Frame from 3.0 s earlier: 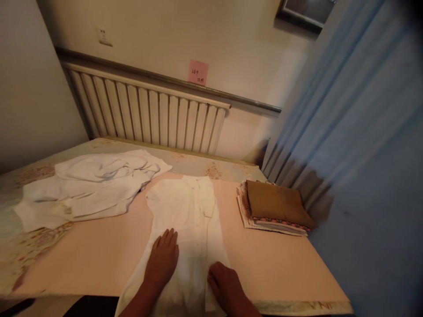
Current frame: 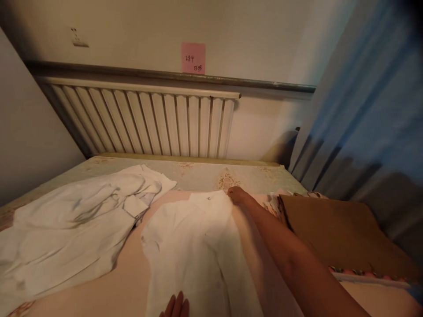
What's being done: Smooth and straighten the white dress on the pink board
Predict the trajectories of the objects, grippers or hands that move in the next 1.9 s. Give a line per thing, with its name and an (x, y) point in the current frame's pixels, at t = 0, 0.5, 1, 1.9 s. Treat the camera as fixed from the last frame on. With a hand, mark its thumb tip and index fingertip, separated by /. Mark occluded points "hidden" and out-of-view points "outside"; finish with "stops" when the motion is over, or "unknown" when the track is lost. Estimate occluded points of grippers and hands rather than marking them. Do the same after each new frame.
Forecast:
white dress: (198, 273) (201, 274) (199, 282) (202, 310)
right hand: (226, 194)/(228, 191) (232, 189)/(229, 189) (220, 218)/(221, 208) outside

